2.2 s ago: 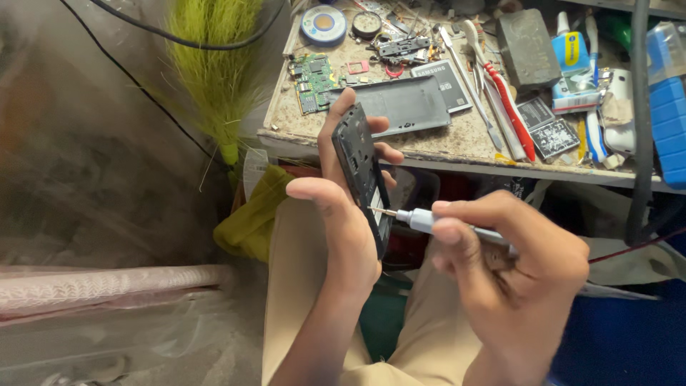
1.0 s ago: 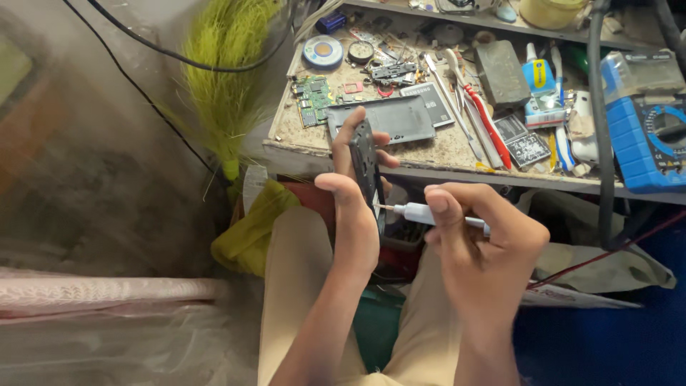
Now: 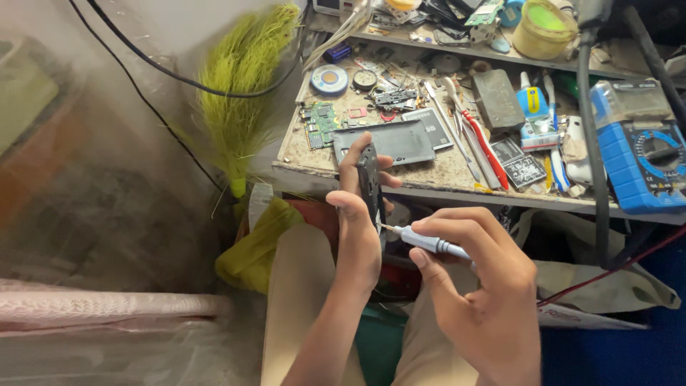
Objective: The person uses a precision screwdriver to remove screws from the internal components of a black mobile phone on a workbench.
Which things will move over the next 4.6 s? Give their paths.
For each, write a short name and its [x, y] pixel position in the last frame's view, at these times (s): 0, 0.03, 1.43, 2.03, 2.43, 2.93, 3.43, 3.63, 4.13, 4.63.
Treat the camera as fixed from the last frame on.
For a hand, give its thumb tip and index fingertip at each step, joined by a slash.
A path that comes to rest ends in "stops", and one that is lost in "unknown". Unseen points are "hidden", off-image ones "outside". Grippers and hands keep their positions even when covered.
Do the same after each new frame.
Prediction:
silver precision screwdriver: [431, 242] [431, 242] [433, 237] [414, 233] [420, 233] [426, 239] stops
left hand: [330, 199]/[364, 137] [330, 199]/[364, 137] [335, 199]/[365, 135] [316, 198]/[362, 136] [314, 199]/[364, 135] [322, 199]/[365, 134] stops
right hand: [417, 250]/[423, 224] [417, 249]/[424, 224] [417, 242]/[429, 224] [413, 221]/[430, 216] [421, 221]/[430, 219] [406, 246]/[418, 220] [406, 244]/[419, 221] [405, 244]/[418, 220] [411, 231]/[426, 219] [408, 246]/[426, 221]

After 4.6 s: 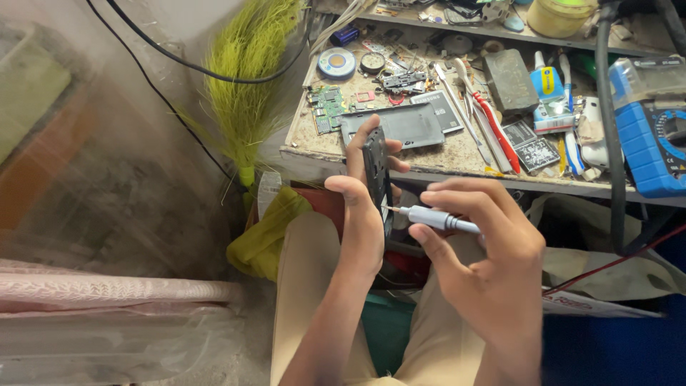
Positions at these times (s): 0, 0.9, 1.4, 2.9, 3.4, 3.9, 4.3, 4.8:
left hand: [329, 179]/[374, 120] [335, 183]/[375, 119] [343, 188]/[378, 121] [341, 186]/[376, 122] [335, 182]/[372, 122] [344, 191]/[377, 123] [344, 189]/[375, 123] [349, 193]/[380, 125]
right hand: [416, 229]/[434, 203] [420, 222]/[434, 207] [433, 206]/[442, 204] [423, 212]/[438, 205] [422, 228]/[435, 208] [411, 224]/[433, 195] [415, 219]/[433, 196] [422, 216]/[443, 184]

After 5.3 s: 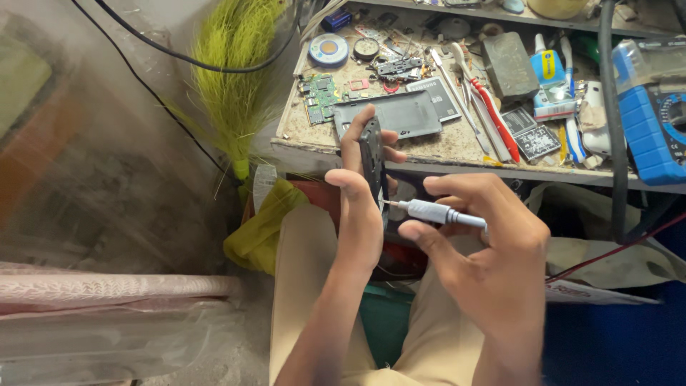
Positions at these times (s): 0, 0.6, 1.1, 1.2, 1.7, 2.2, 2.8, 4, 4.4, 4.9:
black mobile phone: [373, 169] [380, 168] [375, 172] [375, 172] [358, 176] [323, 175] [320, 165] [323, 168] [325, 167] [320, 174]
silver precision screwdriver: [435, 212] [446, 204] [440, 211] [441, 212] [491, 183] [478, 144] [469, 135] [463, 143] [465, 145] [459, 181]
left hand: [333, 181]/[369, 109] [343, 180]/[373, 108] [322, 176]/[366, 108] [317, 176]/[366, 108] [277, 165]/[346, 107] [240, 175]/[293, 115] [246, 171]/[295, 117] [246, 177]/[296, 120] [248, 175]/[300, 120] [240, 166]/[301, 116]
right hand: [409, 222]/[436, 192] [422, 201]/[441, 185] [415, 209]/[434, 180] [416, 198]/[436, 178] [477, 189]/[495, 176] [483, 137]/[481, 132] [464, 123]/[466, 130] [462, 134]/[465, 136] [463, 136]/[465, 137] [472, 172]/[459, 176]

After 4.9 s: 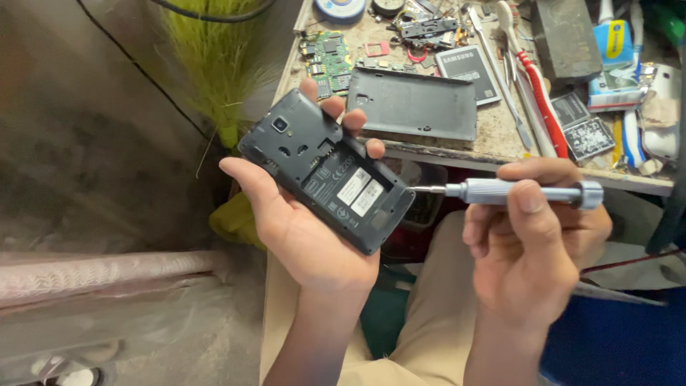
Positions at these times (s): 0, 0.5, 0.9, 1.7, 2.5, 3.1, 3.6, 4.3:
black mobile phone: [327, 172] [368, 195] [396, 208] [368, 200] [347, 192] [353, 193] [359, 194] [359, 195]
silver precision screwdriver: [506, 192] [525, 208] [544, 211] [524, 228] [480, 254] [501, 215] [505, 220] [495, 226]
left hand: [220, 162]/[304, 90] [254, 155]/[368, 89] [281, 161]/[407, 103] [255, 165]/[369, 97] [242, 170]/[322, 95] [244, 166]/[333, 96] [244, 166]/[346, 95] [244, 166]/[346, 94]
right hand: [529, 185]/[505, 183] [560, 227]/[535, 208] [580, 223]/[550, 210] [548, 229]/[533, 220] [490, 262]/[487, 239] [526, 219]/[513, 205] [533, 230]/[519, 213] [518, 225]/[508, 216]

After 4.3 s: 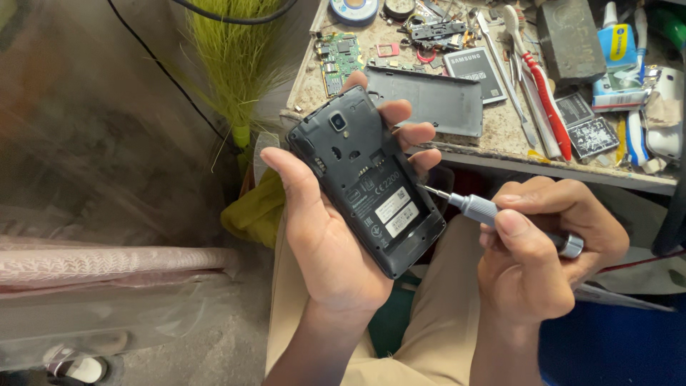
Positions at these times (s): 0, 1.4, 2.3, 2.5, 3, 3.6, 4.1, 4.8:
black mobile phone: [367, 182] [364, 188] [351, 198] [350, 195] [352, 195] [365, 195] [368, 198] [387, 202]
silver precision screwdriver: [496, 217] [492, 221] [495, 217] [506, 219] [532, 200] [529, 189] [521, 193] [516, 217]
left hand: [261, 151]/[356, 89] [255, 152]/[353, 93] [239, 166]/[327, 94] [236, 167]/[323, 93] [239, 170]/[328, 99] [259, 158]/[353, 100] [264, 159]/[357, 103] [298, 161]/[380, 108]
right hand: [518, 216]/[508, 208] [511, 220]/[504, 212] [523, 216]/[507, 212] [529, 213]/[521, 210] [520, 220]/[532, 182] [498, 196]/[634, 158] [486, 196]/[623, 152] [489, 214]/[608, 187]

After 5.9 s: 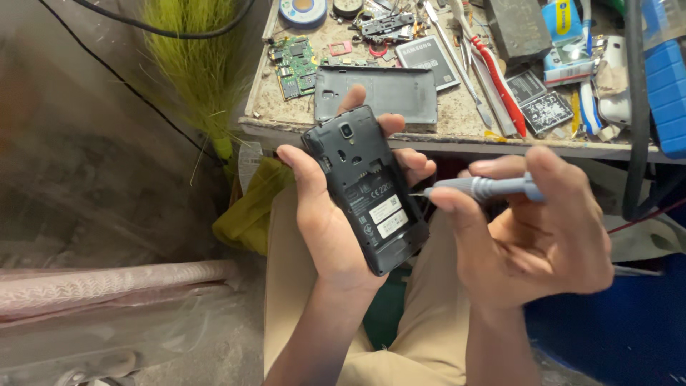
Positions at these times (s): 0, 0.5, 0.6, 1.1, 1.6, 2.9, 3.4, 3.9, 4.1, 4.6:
black mobile phone: [366, 190] [371, 193] [375, 196] [361, 194] [361, 194] [288, 165] [286, 157] [299, 153] [301, 157] [297, 161]
silver precision screwdriver: [476, 189] [473, 195] [480, 195] [475, 186] [482, 190] [491, 81] [443, 78] [431, 80] [432, 65] [413, 30]
left hand: [277, 151]/[358, 95] [286, 152]/[367, 100] [287, 154]/[369, 99] [265, 159]/[347, 98] [266, 159]/[350, 101] [199, 158]/[264, 108] [225, 134]/[264, 100] [246, 127]/[278, 96] [248, 128]/[280, 97] [240, 135]/[273, 104]
right hand: [449, 188]/[540, 143] [441, 195]/[524, 162] [441, 190]/[539, 152] [466, 199]/[543, 133] [463, 195]/[550, 158] [474, 95]/[560, 65] [428, 119]/[415, 96] [432, 119]/[437, 109] [424, 104]/[423, 88] [430, 63]/[411, 55]

